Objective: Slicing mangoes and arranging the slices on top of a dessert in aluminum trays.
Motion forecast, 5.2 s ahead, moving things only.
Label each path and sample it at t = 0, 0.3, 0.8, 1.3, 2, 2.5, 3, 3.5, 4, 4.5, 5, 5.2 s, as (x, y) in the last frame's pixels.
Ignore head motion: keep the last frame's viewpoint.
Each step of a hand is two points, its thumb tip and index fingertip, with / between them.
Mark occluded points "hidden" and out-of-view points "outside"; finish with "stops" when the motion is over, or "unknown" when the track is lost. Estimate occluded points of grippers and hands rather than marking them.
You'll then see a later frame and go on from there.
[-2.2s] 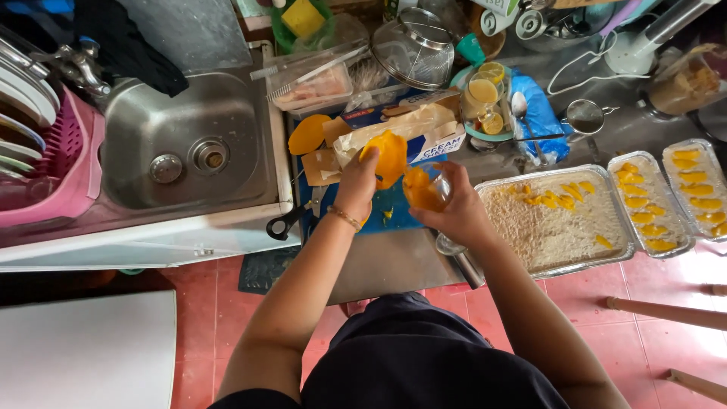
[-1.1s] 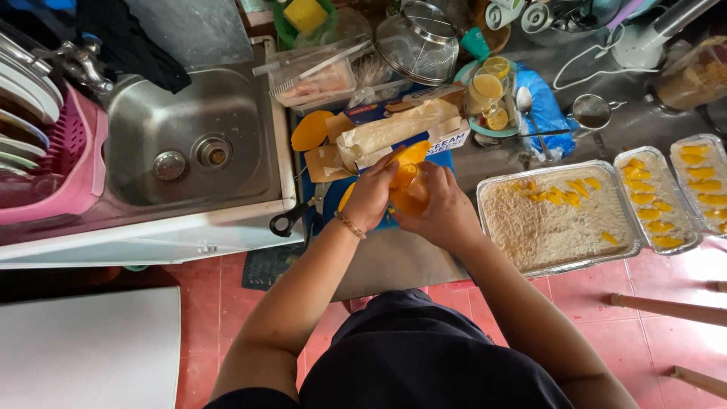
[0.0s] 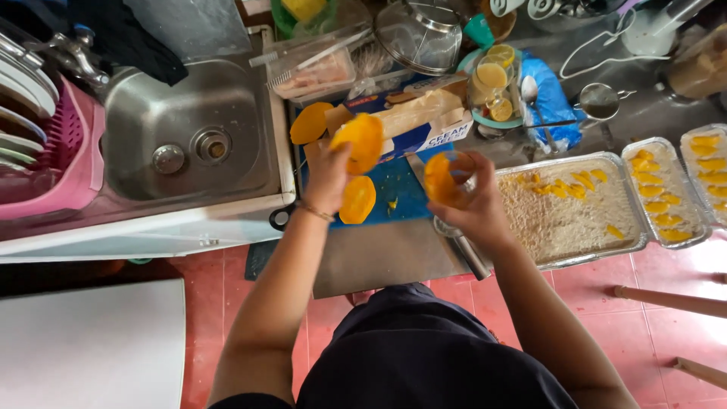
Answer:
mango half peel: (359, 142) (302, 156) (319, 143) (318, 154) stops
clear stemmed glass: (450, 182) (443, 221) (428, 241) (424, 239) (416, 213) (417, 199) (430, 165) (490, 126) (506, 132) (512, 127) (503, 133) (502, 135)
scooped mango flesh: (440, 180) (434, 219) (422, 239) (420, 235) (408, 217) (406, 206) (395, 183) (411, 179) (415, 190) (406, 188) stops
left hand: (354, 138)/(350, 138) (299, 150)/(286, 153) (318, 149)/(303, 139) (344, 162)/(338, 144) (427, 200)/(425, 185) (418, 203)/(416, 189) (408, 176)/(402, 173) (402, 190)/(414, 172) (404, 196)/(423, 181) (389, 196)/(402, 171) (385, 199)/(389, 180) (384, 194)/(389, 180)
right hand: (429, 205)/(466, 154) (425, 246)/(456, 197) (411, 266)/(437, 217) (411, 262)/(435, 213) (416, 227)/(398, 188) (424, 208)/(390, 179) (443, 187)/(417, 139) (476, 151)/(503, 100) (482, 146)/(531, 107) (490, 143)/(536, 105) (485, 148)/(527, 113) (481, 153)/(528, 110)

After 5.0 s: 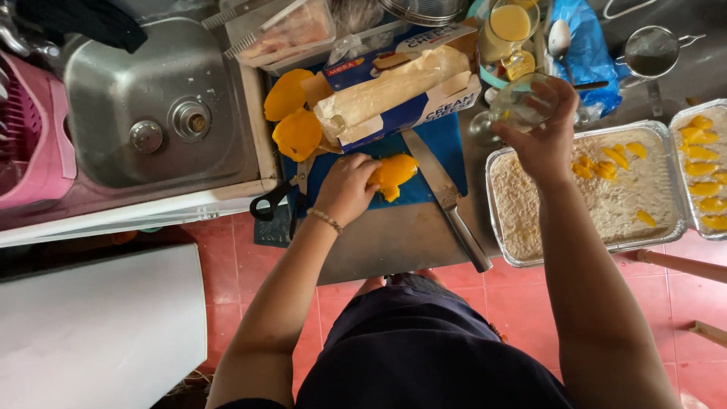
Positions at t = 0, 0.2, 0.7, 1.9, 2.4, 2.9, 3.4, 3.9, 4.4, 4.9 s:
large steel kitchen knife: (446, 201) (446, 201) (446, 196) (441, 250) (428, 257) (427, 262) (429, 269) (430, 260) stops
left hand: (376, 187)/(380, 164) (375, 179)/(380, 163) (379, 180)/(380, 168) (379, 184)/(374, 174) (375, 180)/(375, 171) (376, 180)/(376, 170) (376, 180)/(380, 167) (376, 179)/(381, 166) (376, 176)/(382, 167) (374, 171)/(381, 168)
right hand: (493, 129)/(550, 85) (489, 134)/(551, 81) (449, 227)/(459, 198) (440, 270)/(441, 261) (433, 275)/(427, 266) (433, 279)/(430, 272) (437, 284)/(432, 277) (436, 277)/(433, 270) (434, 275)/(434, 266) (429, 279)/(433, 267)

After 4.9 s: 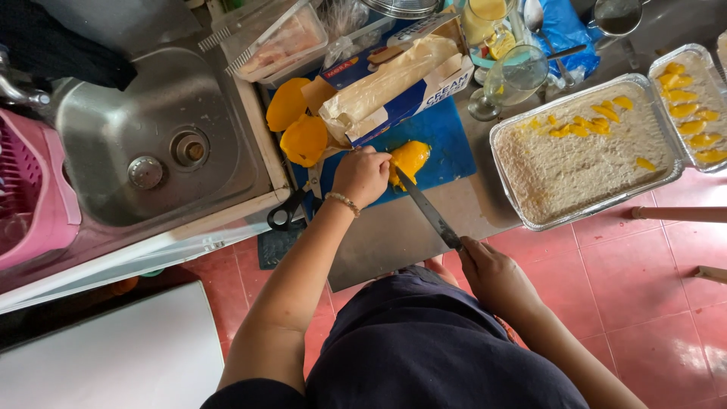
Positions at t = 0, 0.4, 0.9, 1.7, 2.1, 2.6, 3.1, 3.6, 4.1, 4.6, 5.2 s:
scooped mango flesh: (409, 160) (408, 160) (409, 160) (417, 163) (427, 165) (424, 164) (423, 163) (424, 164) (423, 165) (415, 168) (410, 167)
large steel kitchen knife: (450, 236) (451, 235) (453, 235) (493, 235) (500, 226) (496, 220) (498, 219) (491, 220) (485, 219) (481, 219) (479, 220)
left hand: (385, 162)/(390, 160) (382, 161)/(390, 159) (395, 166)/(392, 162) (396, 156)/(391, 164) (408, 169)/(398, 168) (406, 162)/(389, 157) (403, 154)/(389, 153) (409, 164)/(395, 149) (402, 169)/(399, 170) (389, 173)/(387, 175) (385, 163)/(386, 163)
right hand: (460, 255)/(460, 244) (462, 259)/(460, 241) (462, 260)/(461, 240) (512, 264)/(504, 241) (515, 252)/(507, 233) (513, 246)/(503, 226) (516, 245)/(505, 223) (505, 239)/(495, 220) (498, 241)/(490, 223) (496, 243)/(490, 226) (492, 246)/(489, 228)

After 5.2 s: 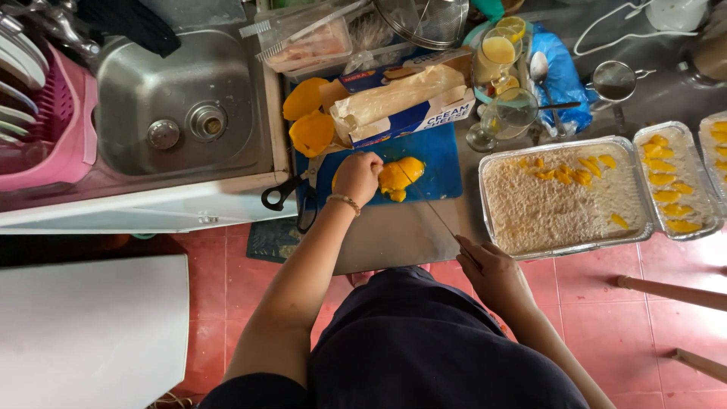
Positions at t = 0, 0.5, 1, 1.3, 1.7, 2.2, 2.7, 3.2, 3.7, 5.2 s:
left hand: (379, 167)/(381, 167) (381, 168)/(383, 165) (378, 169)/(380, 166) (378, 167)/(379, 167) (381, 173)/(379, 167) (380, 172)/(379, 166) (386, 175)/(378, 172) (392, 177)/(378, 170) (394, 171)/(382, 166) (382, 174)/(385, 169)
right hand: (459, 259)/(460, 243) (458, 265)/(460, 248) (444, 246)/(442, 238) stops

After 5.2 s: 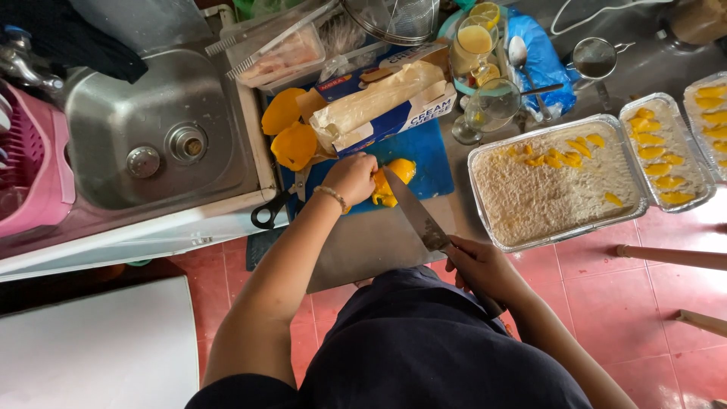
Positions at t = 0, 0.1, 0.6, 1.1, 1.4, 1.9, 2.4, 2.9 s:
large steel kitchen knife: (438, 240) (438, 240) (439, 240) (441, 240) (441, 242) (451, 246) (455, 249) (454, 242)
left hand: (371, 181)/(374, 175) (369, 179)/(374, 173) (374, 173)/(374, 176) (378, 167)/(378, 170) (381, 167)/(375, 174) (391, 157)/(387, 160) (283, 125)/(283, 134) (292, 135)/(286, 135)
right hand: (447, 252)/(443, 242) (448, 252)/(445, 242) (450, 251)/(449, 240) (450, 252)/(450, 242) (452, 254)/(449, 243) (461, 260)/(459, 249) (458, 263)/(462, 251) (461, 257)/(453, 249)

